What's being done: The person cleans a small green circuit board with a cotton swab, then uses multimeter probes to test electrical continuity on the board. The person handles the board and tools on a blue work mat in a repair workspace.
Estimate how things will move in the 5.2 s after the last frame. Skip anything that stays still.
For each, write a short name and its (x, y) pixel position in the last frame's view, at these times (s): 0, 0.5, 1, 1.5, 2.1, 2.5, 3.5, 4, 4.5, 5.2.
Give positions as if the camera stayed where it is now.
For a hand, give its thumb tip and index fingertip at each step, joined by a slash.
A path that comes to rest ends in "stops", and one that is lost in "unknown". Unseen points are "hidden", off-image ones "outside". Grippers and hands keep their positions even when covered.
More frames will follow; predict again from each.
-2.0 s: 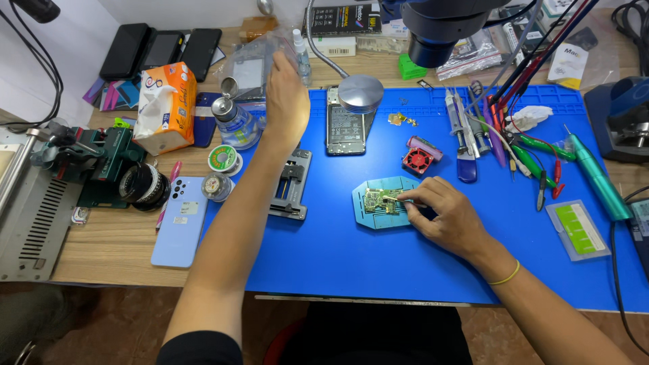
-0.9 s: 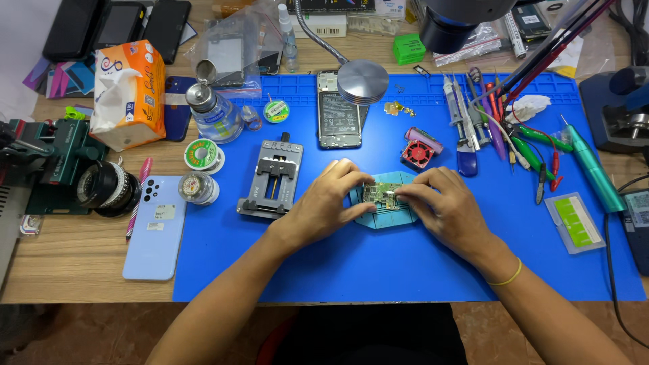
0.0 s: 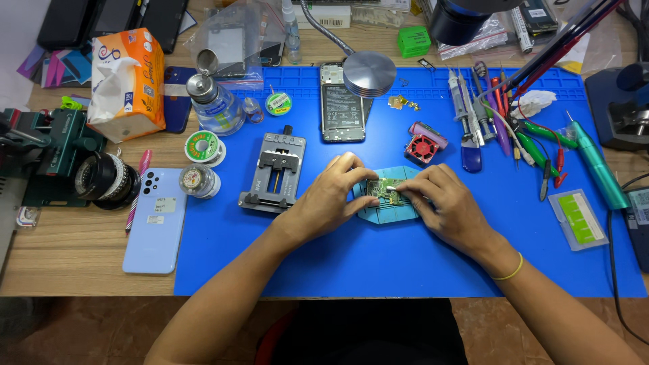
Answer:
small green circuit board: (384, 192) (384, 191) (383, 192) (384, 192) (383, 191) (383, 191) (385, 187) (385, 186) (382, 175) (380, 180)
cotton swab: (396, 189) (394, 186) (392, 189) (392, 193) (393, 189) (394, 190) (407, 171) (403, 176) (408, 176) (414, 176)
left hand: (375, 199)/(377, 179) (376, 200)/(378, 179) (375, 200)/(377, 179) (374, 201)/(377, 178) (375, 201)/(377, 178) (375, 202)/(377, 177) (374, 201)/(375, 174) (374, 199)/(375, 173) (378, 192)/(380, 156) (371, 194)/(373, 164)
right hand: (403, 190)/(399, 187) (401, 188)/(397, 186) (399, 189)/(396, 188) (400, 193)/(396, 191) (401, 189)/(399, 187) (402, 190)/(400, 189) (418, 175)/(410, 170) (414, 179)/(407, 176) (397, 178)/(396, 170) (425, 168)/(441, 185)

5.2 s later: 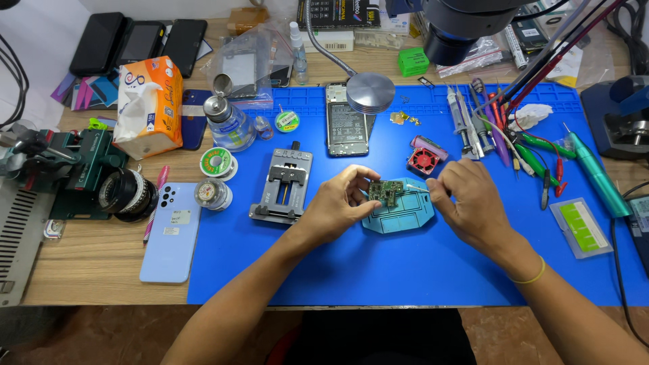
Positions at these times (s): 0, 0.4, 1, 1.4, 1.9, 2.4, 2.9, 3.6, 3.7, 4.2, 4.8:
purple toothbrush: (496, 137) (496, 137) (490, 116) (496, 116) (408, 176) (242, 110) (243, 111) (402, 174) (435, 195) (434, 213) (431, 215)
left hand: (377, 206)/(378, 177) (378, 213)/(379, 187) (364, 179)/(364, 166) (202, 119)/(176, 99) (221, 116)/(171, 86) (220, 118)/(170, 87) (221, 118)/(176, 90) (270, 129)/(265, 118) (356, 179)/(354, 165) (377, 218)/(376, 194) (378, 218)/(377, 194)
right hand: (428, 180)/(445, 196) (532, 153)/(537, 156) (491, 133)/(502, 129) (506, 139)/(510, 129) (429, 179)/(421, 178) (258, 117)/(253, 112) (262, 117)/(258, 114) (414, 182)/(409, 168) (449, 203)/(442, 193) (439, 214)/(438, 214) (435, 217)/(434, 219)

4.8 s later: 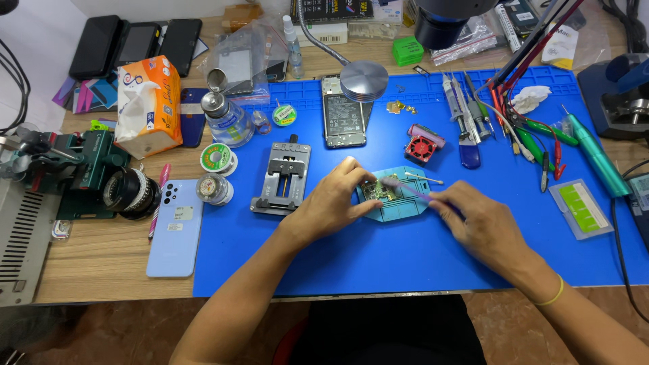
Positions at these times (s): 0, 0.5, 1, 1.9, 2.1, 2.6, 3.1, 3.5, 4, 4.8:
purple toothbrush: (428, 199) (420, 205) (438, 189) (420, 203) (417, 207) (428, 195) (420, 206) (429, 198) (413, 210) (424, 199)
left hand: (377, 205)/(375, 181) (377, 205)/(375, 179) (380, 205)/(375, 172) (378, 209)/(377, 163) stops
right hand: (433, 202)/(431, 203) (426, 208)/(426, 211) (443, 199)/(442, 199) (429, 210)/(428, 209) (424, 215)/(423, 213) (435, 202)/(437, 205) (425, 212)/(426, 216) (433, 206)/(435, 208) (419, 220)/(422, 221) (432, 211)/(435, 203)

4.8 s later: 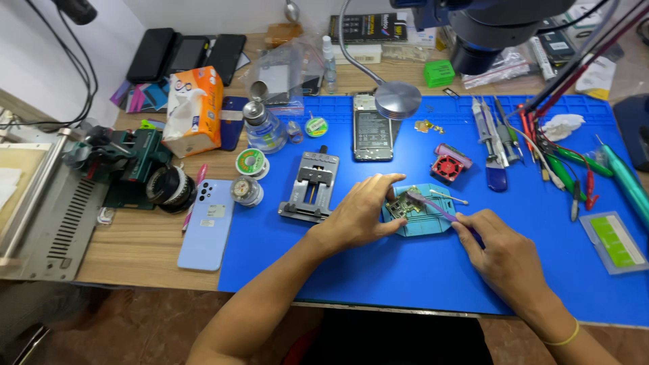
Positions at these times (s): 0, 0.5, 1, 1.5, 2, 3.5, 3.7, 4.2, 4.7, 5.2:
purple toothbrush: (449, 217) (452, 219) (440, 226) (439, 229) (445, 219) (457, 197) (481, 186) (471, 197) (456, 200) (481, 190)
right hand: (457, 229)/(460, 221) (457, 233)/(459, 224) (447, 239)/(448, 233) (442, 236)/(444, 237) (449, 225)/(453, 226) (458, 201)/(467, 201) (488, 193)/(492, 187) (476, 204)/(478, 196) (458, 200)/(466, 203) (483, 193)/(490, 191)

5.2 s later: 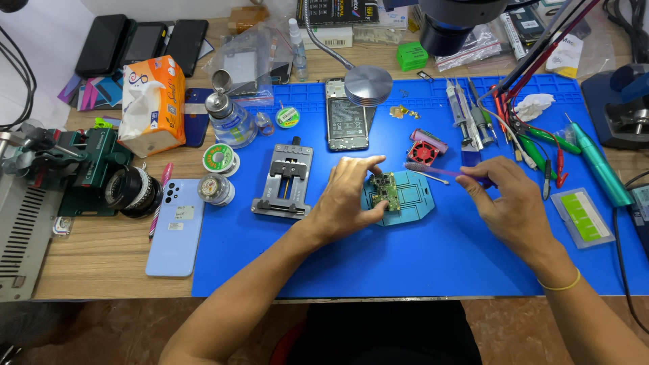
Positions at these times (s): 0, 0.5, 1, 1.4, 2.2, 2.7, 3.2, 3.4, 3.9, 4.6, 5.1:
purple toothbrush: (454, 174) (442, 185) (430, 205) (436, 191) (430, 200) (429, 194) (438, 188) (432, 191) (441, 192) (489, 193) (489, 193)
crumpled white tissue: (533, 106) (533, 106) (533, 106) (533, 106) (533, 106) (533, 106) (533, 106) (533, 106) (533, 106) (533, 106) (425, 185)
left hand: (382, 204)/(384, 158) (378, 211)/(386, 162) (378, 214)/(387, 162) (376, 213)/(388, 163) (373, 208)/(387, 159) (370, 210)/(385, 158) (369, 210)/(386, 159) (369, 209)/(386, 159) (368, 210)/(386, 157) (366, 187)/(383, 154) (363, 182)/(382, 161)
right hand: (457, 177)/(464, 175) (442, 188)/(447, 189) (430, 204)/(436, 208) (432, 194)/(440, 195) (425, 202)/(437, 204) (428, 199)/(440, 201) (435, 188)/(448, 197) (435, 194)/(449, 203) (436, 192)/(448, 200) (549, 109)/(546, 89) (444, 197)/(428, 179)

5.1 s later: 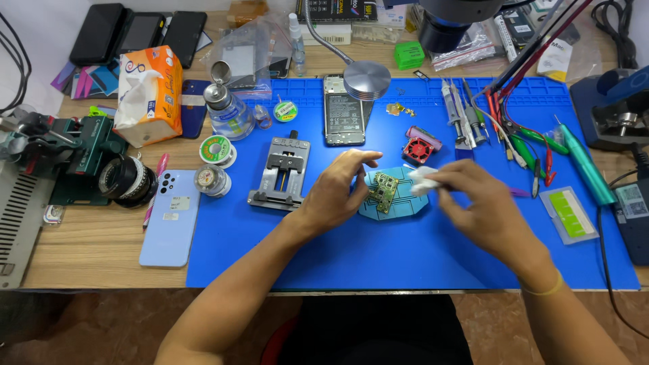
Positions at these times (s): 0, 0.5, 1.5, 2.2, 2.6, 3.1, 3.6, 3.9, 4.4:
crumpled white tissue: (422, 180) (383, 180) (373, 167) (358, 180) (382, 177) (379, 172) (371, 168) (376, 176) (380, 191)
left hand: (362, 177)/(381, 156) (362, 172)/(381, 156) (352, 160)/(368, 149) (344, 152)/(361, 139) (346, 153)/(362, 141) (352, 156)/(367, 145) (376, 169)/(381, 166) (377, 170)/(384, 163) (356, 153)/(365, 142)
right hand: (440, 192)/(425, 175) (384, 195)/(380, 197) (376, 175)/(378, 174) (359, 184)/(366, 184) (389, 181)/(390, 179) (381, 176)/(381, 174) (387, 180)/(377, 170) (388, 177)/(380, 173) (387, 192)/(387, 190)

